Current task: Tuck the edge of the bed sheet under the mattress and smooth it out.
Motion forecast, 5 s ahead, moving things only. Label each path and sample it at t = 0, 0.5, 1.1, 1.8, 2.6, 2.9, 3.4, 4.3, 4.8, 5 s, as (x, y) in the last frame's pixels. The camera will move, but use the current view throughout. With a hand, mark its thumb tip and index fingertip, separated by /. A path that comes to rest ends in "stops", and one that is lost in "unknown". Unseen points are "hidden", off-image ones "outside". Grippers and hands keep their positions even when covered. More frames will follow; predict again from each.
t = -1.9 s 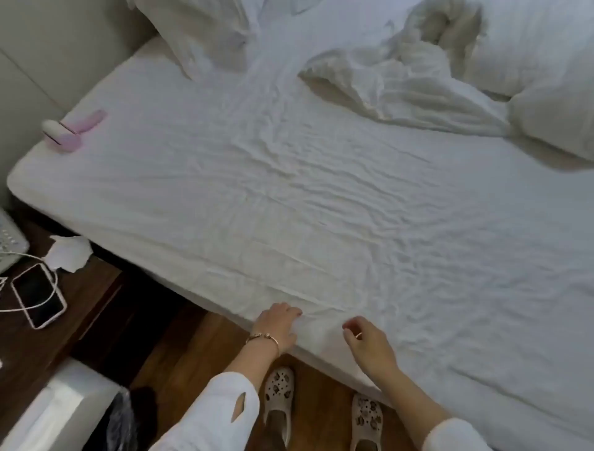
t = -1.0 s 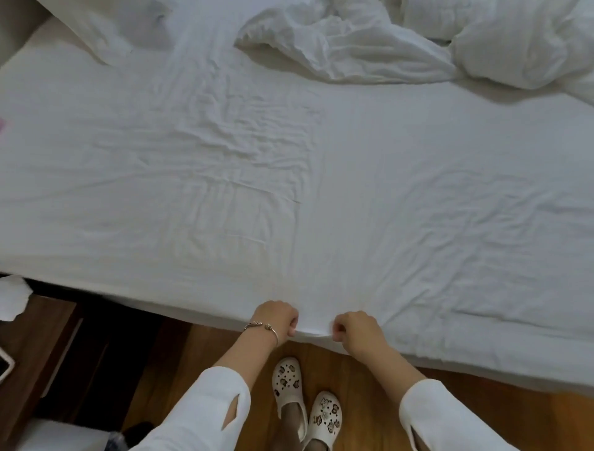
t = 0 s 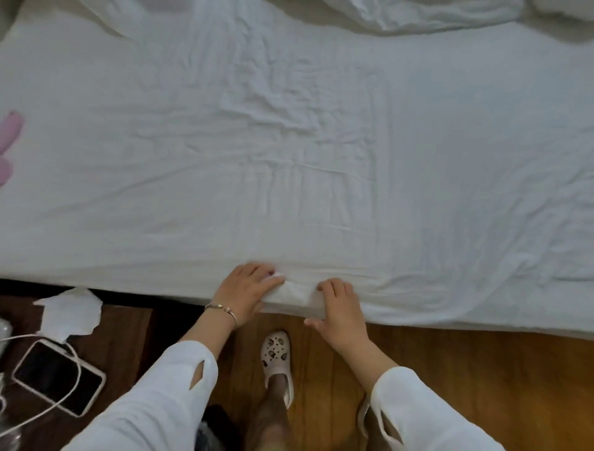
white bed sheet: (325, 158) (296, 162) (283, 159) (206, 157) (195, 144) (204, 144) (137, 104) (98, 154) (93, 166) (105, 167)
left hand: (256, 320)/(279, 285) (258, 296)/(255, 295) (257, 315)/(257, 313) (140, 318)/(146, 294) (150, 284)/(153, 282) (112, 242)/(107, 225) (8, 212)/outside outside outside outside
right hand: (305, 320)/(316, 289) (300, 294)/(306, 297) (309, 307)/(303, 308) (210, 300)/(205, 284) (172, 285)/(189, 287) (136, 259)/(132, 236) (35, 208)/(32, 193) outside outside outside

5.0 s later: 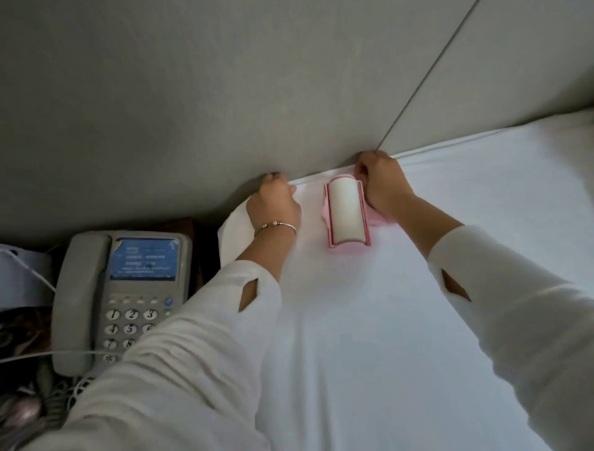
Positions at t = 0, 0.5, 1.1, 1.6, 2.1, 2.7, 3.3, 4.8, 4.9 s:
white bed sheet: (399, 307) (416, 345) outside outside outside outside outside hidden hidden
left hand: (284, 188)/(280, 187) (294, 229)/(280, 203) outside outside outside outside outside unknown
right hand: (366, 174)/(358, 173) (399, 216)/(398, 202) outside outside outside outside outside unknown

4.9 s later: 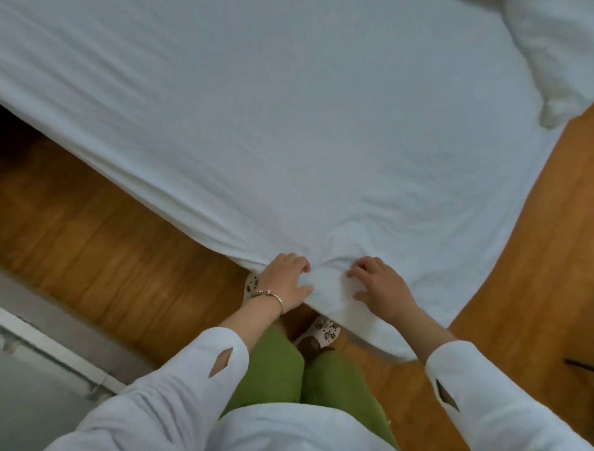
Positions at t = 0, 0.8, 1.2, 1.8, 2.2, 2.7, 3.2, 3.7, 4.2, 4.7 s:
white bed sheet: (306, 126) (333, 132) (347, 150) (350, 155) (347, 162) (330, 147) (300, 135) (300, 150) outside outside
left hand: (312, 282)/(309, 269) (367, 310)/(371, 311) (408, 341)/(390, 324) (407, 345)/(403, 344) (425, 350)/(423, 348) (472, 333)/(452, 333) (497, 211)/(488, 202) (514, 168)/(489, 137) outside outside
right hand: (359, 303)/(351, 278) (383, 293)/(375, 295) (419, 345)/(403, 321) (420, 343)/(417, 338) (449, 333)/(443, 327) (464, 300)/(451, 293) (504, 181)/(489, 178) (525, 168)/(513, 149) outside outside

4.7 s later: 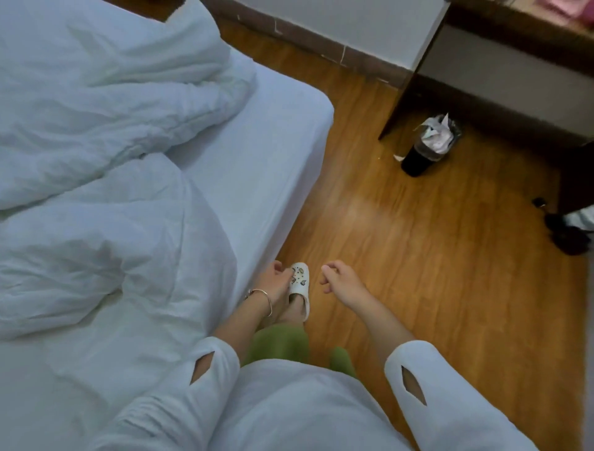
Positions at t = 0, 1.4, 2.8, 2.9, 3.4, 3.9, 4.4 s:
white bed sheet: (251, 167) (251, 167) (251, 167) outside (26, 14) (11, 4) outside
left hand: (292, 270)/(282, 265) (289, 25)/(275, 33) (97, 7)/(91, 18) (100, 7)/(91, 17) (103, 9)/(103, 10) (105, 4)/(104, 3) outside
right hand: (323, 267)/(322, 268) (303, 17)/(298, 25) outside/(85, 8) (85, 5)/(84, 12) (94, 5)/(93, 4) outside outside

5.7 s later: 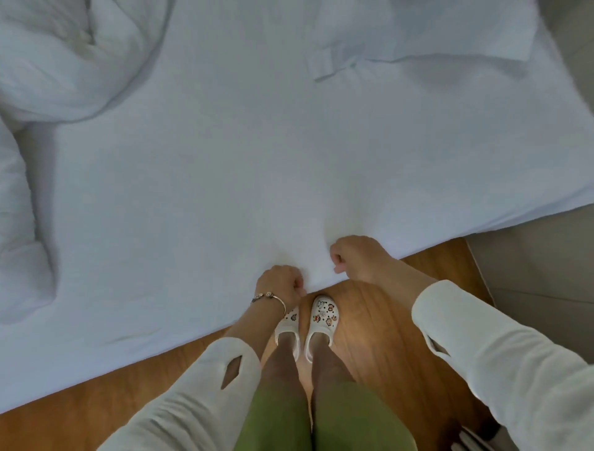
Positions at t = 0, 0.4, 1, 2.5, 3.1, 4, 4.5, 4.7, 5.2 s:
white bed sheet: (251, 167) (271, 124) (408, 108) (470, 154) (348, 118) (207, 190) (102, 272) (75, 285) outside
left hand: (301, 288)/(300, 286) (366, 195)/(385, 177) (535, 130)/(547, 110) (556, 107)/(556, 93) (439, 132)/(444, 109) (190, 296)/(167, 278) (51, 378)/(17, 370) outside outside
right hand: (340, 266)/(343, 266) (401, 194)/(399, 174) (550, 166)/(573, 150) (556, 152)/(558, 135) (515, 147)/(537, 131) (216, 305)/(205, 275) (74, 371)/(66, 350) (34, 357)/(21, 330) outside

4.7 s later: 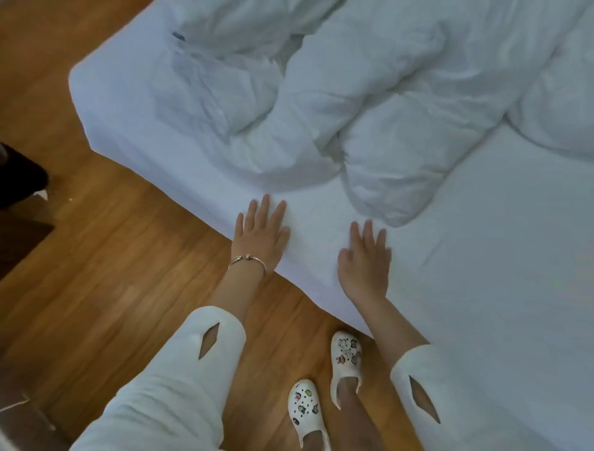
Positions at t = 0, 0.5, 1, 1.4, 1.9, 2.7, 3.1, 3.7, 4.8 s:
white bed sheet: (492, 260) (133, 48) (151, 13) outside outside outside outside outside outside
left hand: (284, 226)/(280, 200) (166, 133)/(160, 110) (89, 67)/(86, 54) (99, 75)/(114, 48) outside outside outside outside outside
right hand: (348, 248)/(357, 221) (173, 143)/(177, 123) (112, 86)/(123, 74) (123, 75)/(133, 54) outside outside outside outside outside

